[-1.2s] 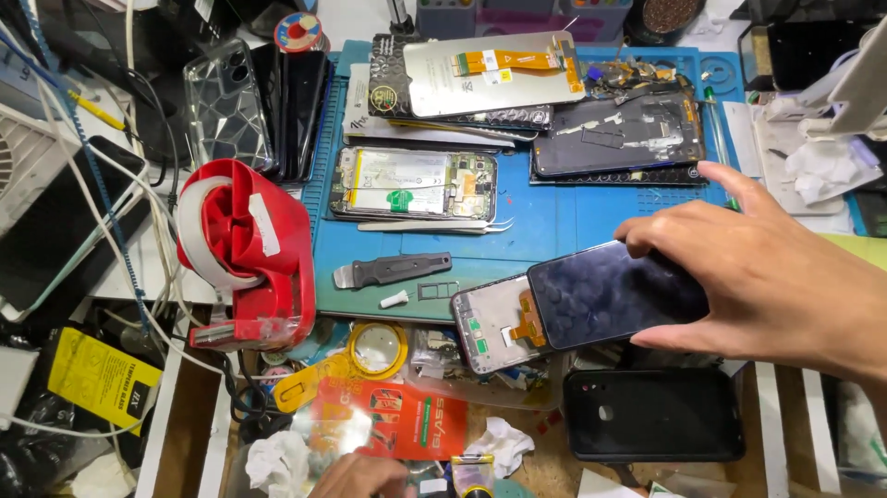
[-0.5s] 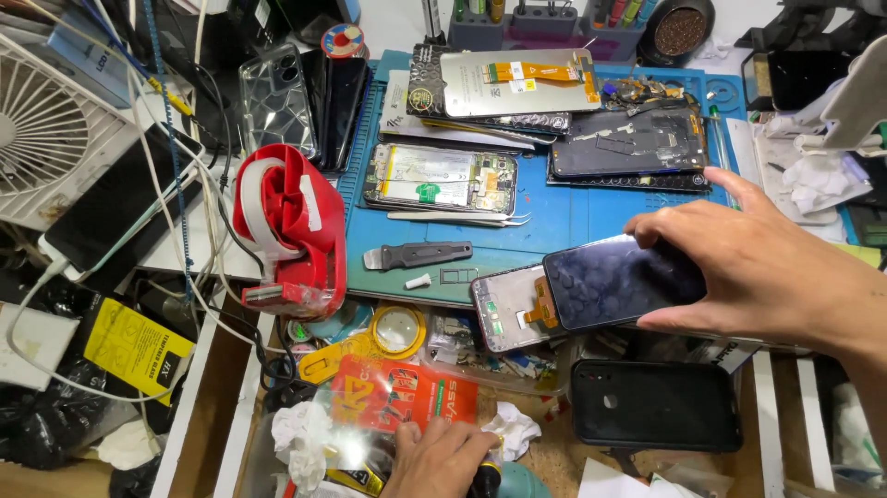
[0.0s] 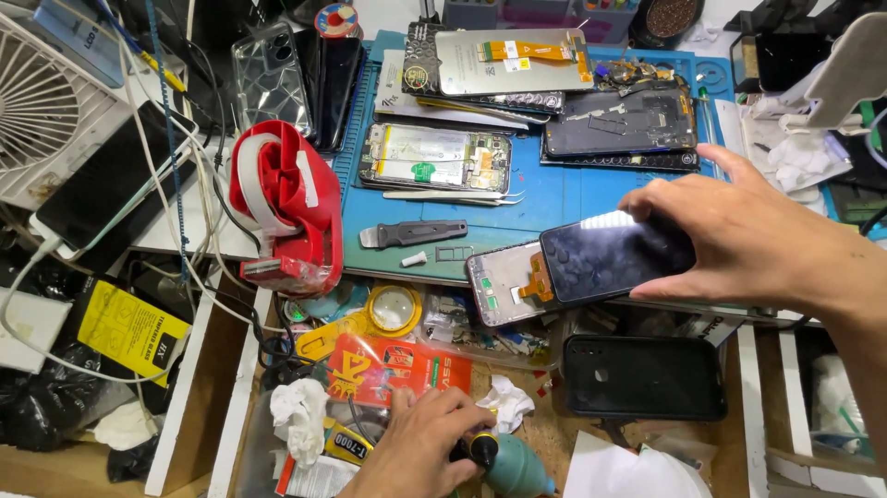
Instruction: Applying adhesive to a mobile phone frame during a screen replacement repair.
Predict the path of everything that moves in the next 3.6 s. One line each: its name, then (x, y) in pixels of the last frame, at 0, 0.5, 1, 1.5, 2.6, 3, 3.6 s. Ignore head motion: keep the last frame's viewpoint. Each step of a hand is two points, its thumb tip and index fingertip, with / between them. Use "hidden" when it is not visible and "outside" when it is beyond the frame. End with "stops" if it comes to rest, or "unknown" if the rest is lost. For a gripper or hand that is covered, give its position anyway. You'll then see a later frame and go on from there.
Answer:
yellow adhesive tube with black nozzle: (478, 448) (472, 417) (366, 366) (89, 425) (424, 253) (437, 256) (443, 258)
left hand: (475, 470)/(490, 426) (471, 426)/(487, 388) (350, 365)/(379, 374) (32, 425)/(82, 347) (448, 263)/(450, 236) (458, 257)/(458, 235) (462, 259)/(460, 237)
right hand: (642, 301)/(632, 214) (636, 301)/(631, 220) (631, 308)/(632, 230) (636, 303)/(634, 228) (637, 309)/(644, 231) (637, 312)/(653, 236) (636, 311)/(655, 235)

